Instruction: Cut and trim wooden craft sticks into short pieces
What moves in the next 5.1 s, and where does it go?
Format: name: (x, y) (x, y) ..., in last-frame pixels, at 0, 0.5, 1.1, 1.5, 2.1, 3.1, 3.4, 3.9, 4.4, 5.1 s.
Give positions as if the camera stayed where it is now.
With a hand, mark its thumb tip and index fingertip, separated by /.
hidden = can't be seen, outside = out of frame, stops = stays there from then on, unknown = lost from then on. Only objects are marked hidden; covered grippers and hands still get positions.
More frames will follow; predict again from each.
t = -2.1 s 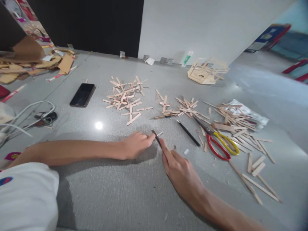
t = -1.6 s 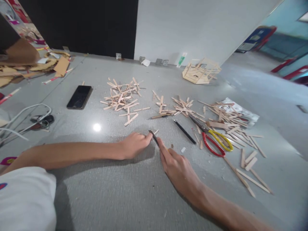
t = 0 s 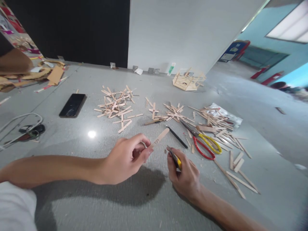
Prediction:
yellow utility knife: (176, 160) (173, 153) (166, 148) (164, 147) (167, 144) (179, 138) (182, 134) (191, 136) (198, 151) (189, 157)
notched wooden craft stick: (158, 140) (157, 138) (157, 139) (154, 140) (146, 154) (150, 159) (150, 157) (152, 154) (154, 155) (156, 157)
left hand: (154, 149)/(148, 154) (154, 148)/(148, 153) (155, 151)/(148, 153) (152, 148)/(148, 152) (137, 154)/(141, 153) (138, 160)/(147, 159) (147, 179)/(155, 165) (152, 179)/(157, 162) (149, 174)/(158, 163) (150, 177)/(161, 158)
right hand: (170, 156)/(164, 150) (168, 150)/(165, 143) (162, 147)/(161, 146) (162, 148)/(161, 146) (171, 139)/(168, 136) (176, 135)/(177, 134) (177, 135)/(181, 130) (180, 136)/(189, 129) (164, 144)/(167, 148) (156, 147)/(163, 155)

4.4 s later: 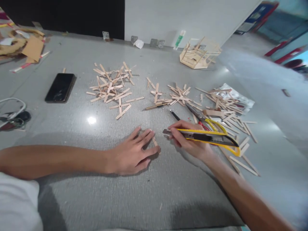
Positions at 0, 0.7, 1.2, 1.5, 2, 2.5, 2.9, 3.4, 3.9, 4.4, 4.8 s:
yellow utility knife: (206, 138) (191, 143) (188, 143) (186, 145) (189, 150) (194, 146) (188, 151) (192, 156) (191, 148) (187, 157) (191, 157)
left hand: (149, 160)/(159, 150) (151, 163)/(162, 145) (148, 161)/(153, 144) (149, 161)/(151, 145) (150, 159)/(153, 141) (148, 159)/(153, 144) (149, 159)/(152, 143) (150, 159)/(153, 139) (147, 159)/(152, 145) (148, 160)/(152, 140) (148, 160)/(152, 138)
right hand: (167, 130)/(169, 135) (158, 133)/(165, 141) (157, 133)/(164, 143) (156, 131)/(164, 143) (156, 132)/(165, 143) (157, 132)/(164, 142) (156, 131)/(166, 143) (155, 135)/(167, 145) (156, 132)/(164, 143) (154, 136)/(163, 144) (156, 136)/(166, 147)

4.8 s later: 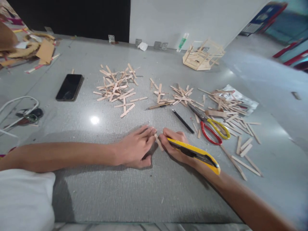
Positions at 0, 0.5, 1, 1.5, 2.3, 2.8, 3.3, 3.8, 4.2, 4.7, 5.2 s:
yellow utility knife: (192, 151) (195, 147) (228, 158) (231, 167) (243, 165) (246, 165) (181, 155) (171, 137) stops
red and yellow scissors: (206, 121) (206, 121) (206, 121) (206, 121) (206, 121) (206, 121) (206, 121) (204, 122) (221, 107) (222, 113) (188, 150)
notched wooden craft stick: (159, 142) (155, 139) (164, 140) (162, 149) (168, 142) (166, 137) (165, 131) (146, 123) (142, 132) (162, 126) (182, 123)
left hand: (151, 157)/(155, 137) (145, 138)/(147, 143) (159, 140)/(161, 143) (160, 151)/(155, 155) (167, 142)/(160, 154) (164, 138)/(154, 146) (162, 122)/(148, 124) (155, 121)/(156, 124) (161, 125)/(163, 102) (173, 139)/(169, 138) (177, 131)/(162, 158)
right hand: (159, 135)/(168, 145) (164, 130)/(158, 131) (170, 136)/(175, 151) (166, 144)/(174, 160) (176, 140)/(178, 155) (178, 137)/(179, 154) (169, 135)/(161, 132) (207, 129)/(206, 131) (199, 105)/(205, 116) (178, 116)/(181, 124) (189, 163)/(164, 162)

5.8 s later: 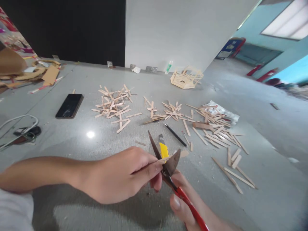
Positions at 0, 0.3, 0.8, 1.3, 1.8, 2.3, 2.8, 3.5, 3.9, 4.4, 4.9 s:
red and yellow scissors: (167, 176) (165, 174) (163, 174) (163, 174) (164, 174) (164, 174) (167, 169) (167, 174) (167, 171) stops
notched wooden craft stick: (166, 160) (165, 160) (164, 163) (163, 164) (163, 165) (163, 163) (168, 157) (166, 164) (166, 161) (165, 159) (166, 162)
left hand: (167, 169)/(155, 194) (166, 165)/(153, 192) (165, 167)/(153, 195) (166, 171)/(153, 197) (165, 175)/(153, 196) (164, 170)/(154, 196) (167, 162)/(157, 190) (167, 168)/(152, 197) (168, 164)/(157, 186) (166, 160)/(158, 182) (168, 164)/(159, 184)
right hand: (170, 205)/(152, 188) (168, 205)/(150, 184) (168, 206)/(152, 188) (160, 188)/(156, 201) (160, 186)/(154, 197) (158, 184)/(154, 192) (164, 187)/(157, 188) (166, 193)/(152, 197) (166, 187)/(159, 190) (163, 191)/(151, 182) (168, 188)/(155, 186)

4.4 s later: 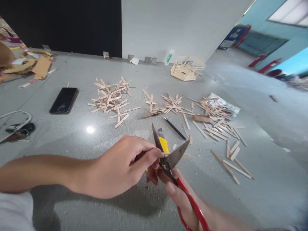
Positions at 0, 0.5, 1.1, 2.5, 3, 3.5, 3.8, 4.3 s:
notched wooden craft stick: (165, 155) (166, 157) (164, 157) (165, 155) (165, 156) (164, 152) (168, 152) (171, 155)
left hand: (165, 156)/(157, 178) (167, 160)/(158, 180) (168, 159)/(155, 178) (166, 158)/(156, 178) (165, 155)/(153, 178) (165, 162)/(146, 183) (168, 158)/(146, 182) (168, 163)/(152, 189)
right hand: (163, 186)/(150, 177) (168, 184)/(154, 181) (167, 180)/(154, 185) (162, 177)/(150, 173) (161, 174)/(153, 175) (158, 175)/(147, 172) (165, 180)/(148, 166) (167, 183)/(148, 166)

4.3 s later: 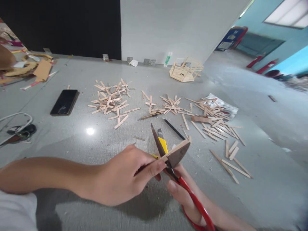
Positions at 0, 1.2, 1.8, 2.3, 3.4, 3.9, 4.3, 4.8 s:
red and yellow scissors: (169, 168) (169, 166) (169, 169) (165, 168) (168, 167) (165, 166) (166, 158) (205, 140)
notched wooden craft stick: (169, 154) (169, 152) (165, 159) (164, 155) (163, 156) (164, 153) (162, 138) (165, 141)
left hand: (167, 162)/(151, 187) (168, 156)/(151, 182) (166, 162)/(145, 184) (166, 162)/(150, 187) (167, 160)/(150, 184) (170, 159)/(152, 187) (164, 148)/(150, 178) (167, 151)/(153, 180)
right hand: (166, 182)/(147, 166) (169, 188)/(150, 170) (162, 175)/(152, 175) (158, 175)/(153, 178) (161, 172)/(154, 177) (162, 174)/(153, 184) (165, 168)/(150, 170) (170, 146)/(165, 155)

